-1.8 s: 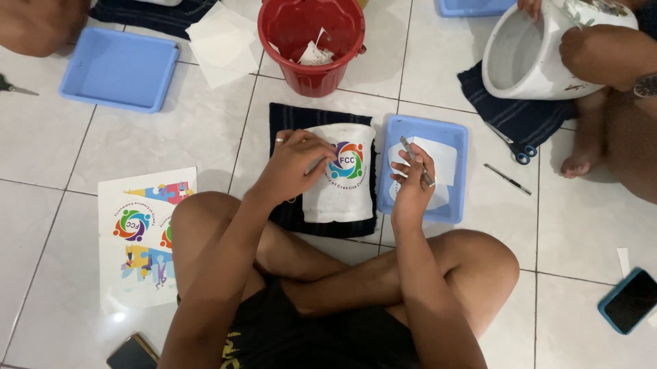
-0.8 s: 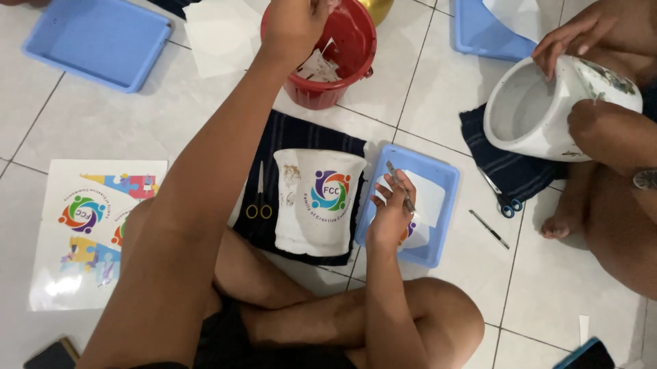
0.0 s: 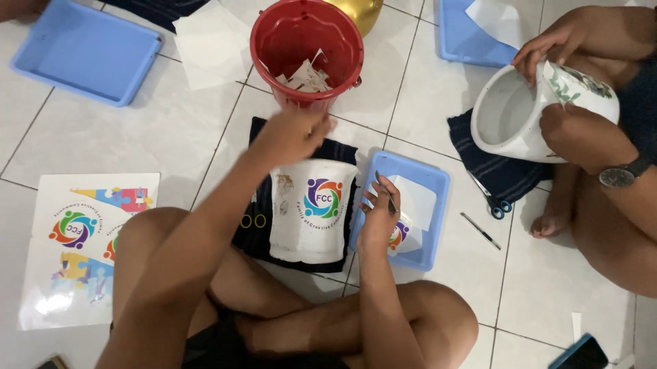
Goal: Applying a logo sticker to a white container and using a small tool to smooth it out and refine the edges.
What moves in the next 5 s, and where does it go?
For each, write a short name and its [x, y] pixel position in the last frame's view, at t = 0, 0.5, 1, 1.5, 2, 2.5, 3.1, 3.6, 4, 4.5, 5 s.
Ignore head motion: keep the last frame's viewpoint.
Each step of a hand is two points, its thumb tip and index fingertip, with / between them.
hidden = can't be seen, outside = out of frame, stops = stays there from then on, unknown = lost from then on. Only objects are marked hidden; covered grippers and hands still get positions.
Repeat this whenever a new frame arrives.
white pot with FCC logo: [312, 211] [310, 236] [304, 251] [291, 209] [290, 234] [290, 227] [294, 226] [300, 231] [308, 234] [313, 232] [324, 232]
silver craft knife: [386, 194] [401, 200] [401, 213] [384, 217] [380, 210] [377, 216] [385, 236] [387, 249] [390, 244] [407, 256] [423, 231]
left hand: [326, 126]/[320, 135] [317, 175]/[312, 203] [316, 199]/[315, 214] [256, 152]/[255, 178] [282, 168]/[265, 195] [253, 161]/[286, 180] [247, 204]/[253, 186] [253, 209]/[271, 196] [262, 221]/[283, 203] [276, 231]/[291, 216] [289, 231]/[298, 223]
right hand: [383, 190]/[378, 178] [399, 196]/[397, 187] [400, 209]/[398, 199] [379, 211]/[374, 204] [379, 207]/[375, 199] [375, 211]/[371, 202] [383, 239]/[391, 217] [386, 251]/[391, 225] [391, 247]/[400, 218] [405, 254]/[395, 231] [421, 234]/[413, 206]

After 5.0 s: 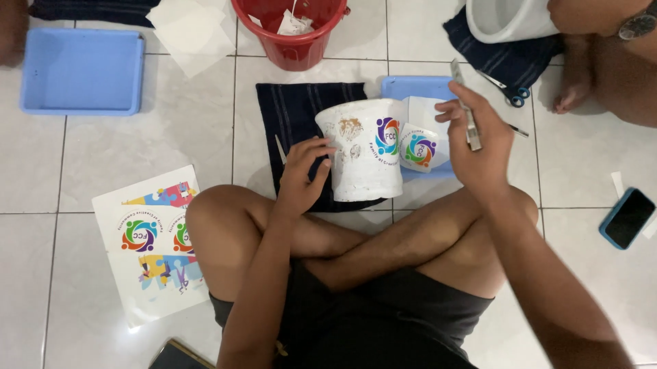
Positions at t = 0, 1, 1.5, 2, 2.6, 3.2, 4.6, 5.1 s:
white pot with FCC logo: [363, 151] [341, 156] [329, 157] [325, 159] [320, 158] [325, 153] [329, 150] [330, 149]
silver craft knife: [465, 106] [433, 118] [391, 130] [390, 131] [389, 134] [384, 133] [375, 131] [376, 130]
left hand: [330, 161]/[336, 151] [336, 130]/[330, 104] [315, 138]/[314, 110] [327, 143]/[305, 114] [329, 133]/[294, 119] [324, 134]/[306, 114] [327, 141]/[314, 104] [326, 141]/[314, 104]
right hand: [463, 111]/[450, 84] [423, 116]/[414, 108] [399, 123]/[376, 123] [384, 126]/[376, 125] [386, 122]/[383, 130] [367, 130]/[369, 135] [359, 133]/[359, 134] [361, 130]/[361, 132]

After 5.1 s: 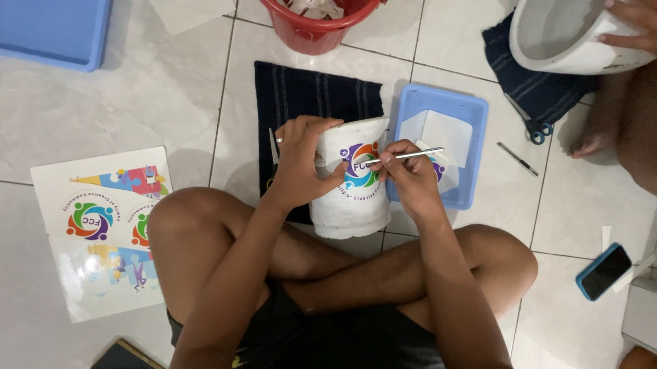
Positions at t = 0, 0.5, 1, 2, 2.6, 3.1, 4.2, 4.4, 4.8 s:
silver craft knife: [402, 157] [402, 154] [407, 153] [407, 153] [406, 153] [417, 158] [432, 155] [431, 155] [436, 138]
left hand: [346, 165]/[342, 122] [346, 166]/[341, 122] [345, 167]/[338, 124] [341, 167]/[334, 123] [342, 170]/[332, 123] [333, 174]/[323, 131] [321, 147]/[315, 115] [323, 147]/[315, 114] [311, 133]/[307, 114]
right hand: [385, 153]/[384, 154] [386, 151]/[386, 152] [388, 150]/[389, 151] [391, 148]/[390, 152] [389, 147]/[390, 150] [409, 148]/[410, 154] [424, 148]/[419, 143] [420, 147]/[417, 147] [418, 137]/[413, 140]

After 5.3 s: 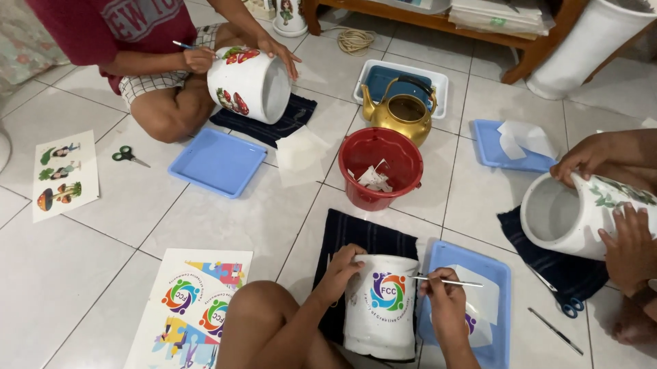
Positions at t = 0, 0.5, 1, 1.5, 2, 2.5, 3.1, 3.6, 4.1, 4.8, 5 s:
silver craft knife: [447, 281] [449, 284] [427, 287] [421, 290] [421, 287] [418, 285] [419, 283] [419, 281] [420, 280] [424, 282] [426, 281]
left hand: [360, 265]/[365, 261] [371, 273]/[371, 255] [375, 278]/[371, 254] [373, 278]/[370, 254] [375, 280]/[371, 253] stops
right hand: [432, 275]/[430, 277] [433, 273]/[434, 278] [413, 282]/[416, 286] [399, 287]/[405, 288] [400, 284]/[404, 285] [402, 284]/[405, 285] [405, 282]/[407, 282] [406, 281]/[406, 280] [408, 282]/[407, 281] [413, 280]/[411, 281] [414, 279]/[413, 280]

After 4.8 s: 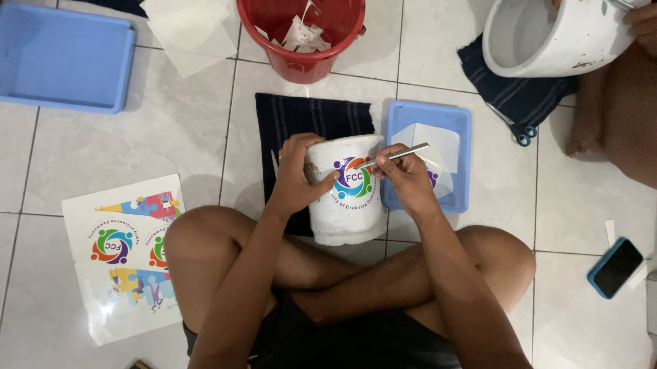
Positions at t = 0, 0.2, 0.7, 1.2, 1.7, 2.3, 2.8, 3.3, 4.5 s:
silver craft knife: [394, 156] [396, 155] [397, 162] [398, 174] [399, 177] [399, 182] [399, 189] [399, 189] [363, 211]
right hand: [381, 158]/[378, 158] [383, 156]/[381, 156] [384, 160]/[382, 162] [387, 168]/[382, 171] [386, 171]/[382, 172] [386, 169]/[383, 173] [386, 171]/[376, 180] [385, 170]/[375, 183] [357, 199]/[360, 193]

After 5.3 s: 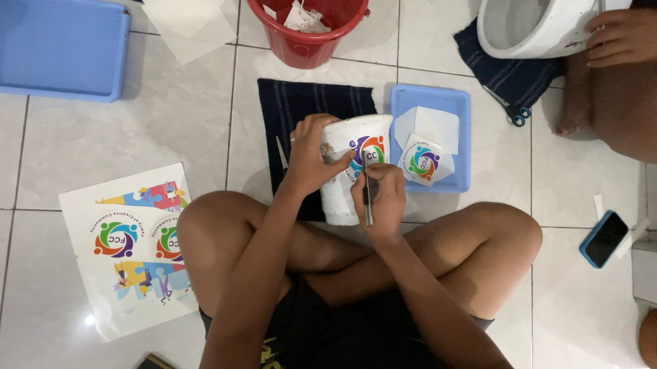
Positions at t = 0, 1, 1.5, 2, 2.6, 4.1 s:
silver craft knife: [366, 188] [377, 190] [379, 187] [388, 183] stops
left hand: [353, 154]/[339, 122] [350, 153]/[336, 121] [348, 154]/[334, 122] [346, 155]/[332, 125] [356, 150]/[363, 132] [362, 144]/[360, 142]
right hand: [362, 174]/[369, 174] [367, 178]/[372, 176] [369, 175]/[375, 173] [376, 172]/[382, 170] [387, 166]/[390, 167] [385, 165]/[386, 163]

